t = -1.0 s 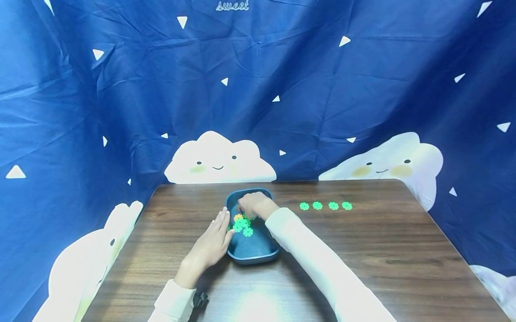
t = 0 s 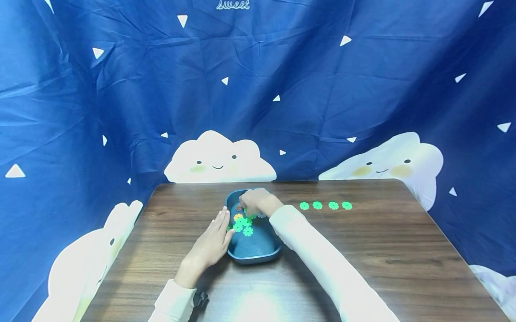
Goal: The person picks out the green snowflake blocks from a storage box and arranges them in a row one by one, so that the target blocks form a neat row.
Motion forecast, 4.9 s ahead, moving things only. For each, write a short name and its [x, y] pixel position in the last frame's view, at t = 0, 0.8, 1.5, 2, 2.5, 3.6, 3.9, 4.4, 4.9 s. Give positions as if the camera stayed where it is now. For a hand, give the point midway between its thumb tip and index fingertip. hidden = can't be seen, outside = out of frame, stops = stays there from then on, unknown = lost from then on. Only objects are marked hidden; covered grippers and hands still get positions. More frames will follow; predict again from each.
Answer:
green snowflake block: [249, 215] [263, 199] [297, 191] [329, 188] [354, 193] [362, 206] stops
right hand: [251, 211] [266, 202] [301, 192] [333, 189] [357, 194] [365, 205] [366, 205] [365, 205] [356, 193]

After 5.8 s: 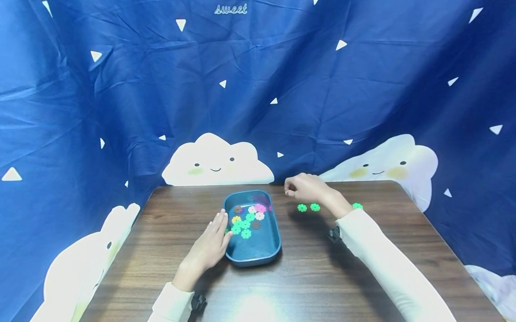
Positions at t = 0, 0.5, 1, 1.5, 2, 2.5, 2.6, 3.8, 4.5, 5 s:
green snowflake block: [241, 224] [241, 224] [241, 224] [241, 224] hidden hidden hidden [241, 212] [266, 204] [282, 206]
right hand: [292, 193] [262, 201] [245, 211] [241, 219] [243, 222] [242, 221] [242, 221] [246, 212] [270, 206] [287, 206]

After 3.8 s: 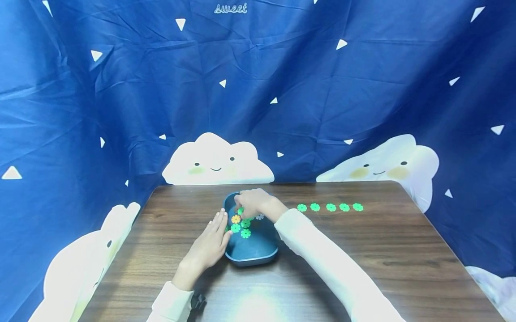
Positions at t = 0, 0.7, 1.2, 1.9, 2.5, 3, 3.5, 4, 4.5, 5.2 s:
green snowflake block: [240, 211] [266, 203] [281, 206] [299, 215] [305, 225] stops
right hand: [246, 212] [269, 206] [287, 206] [305, 215] [311, 224] [310, 227] [310, 227] [308, 221] [282, 213] [248, 212]

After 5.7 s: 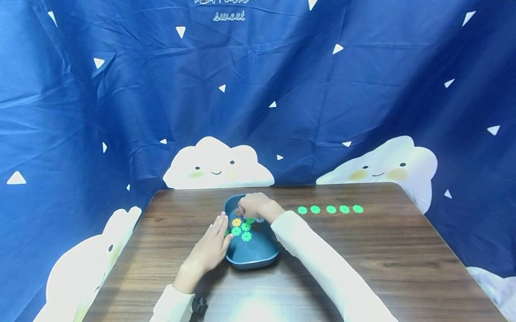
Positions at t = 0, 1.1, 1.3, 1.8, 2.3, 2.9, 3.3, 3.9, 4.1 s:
green snowflake block: [250, 221] [248, 220] [247, 219] hidden hidden [248, 215] [250, 207] [273, 202] [281, 201]
right hand: [250, 215] [248, 215] [248, 215] [251, 217] [251, 218] [249, 214] [255, 209] [276, 204] [285, 203]

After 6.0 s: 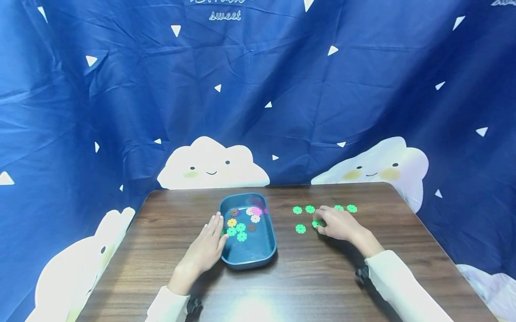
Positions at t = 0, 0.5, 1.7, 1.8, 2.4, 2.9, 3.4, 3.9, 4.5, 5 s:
right hand: [322, 225] [318, 228] [307, 216] [301, 214] [261, 213] [243, 220] [235, 226] stops

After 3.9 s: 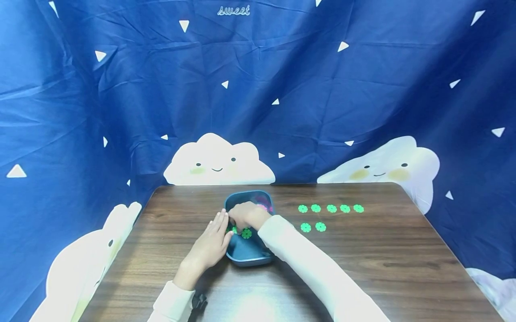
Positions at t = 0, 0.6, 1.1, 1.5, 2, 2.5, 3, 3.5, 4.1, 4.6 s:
green snowflake block: [235, 230] [234, 229] [234, 229] [235, 229] [238, 223] [242, 217] [255, 212] [277, 206] [301, 205] [322, 208]
right hand: [242, 229] [241, 228] [241, 228] [240, 226] [241, 225] [246, 219] [259, 214] [280, 209] [306, 206] [325, 209]

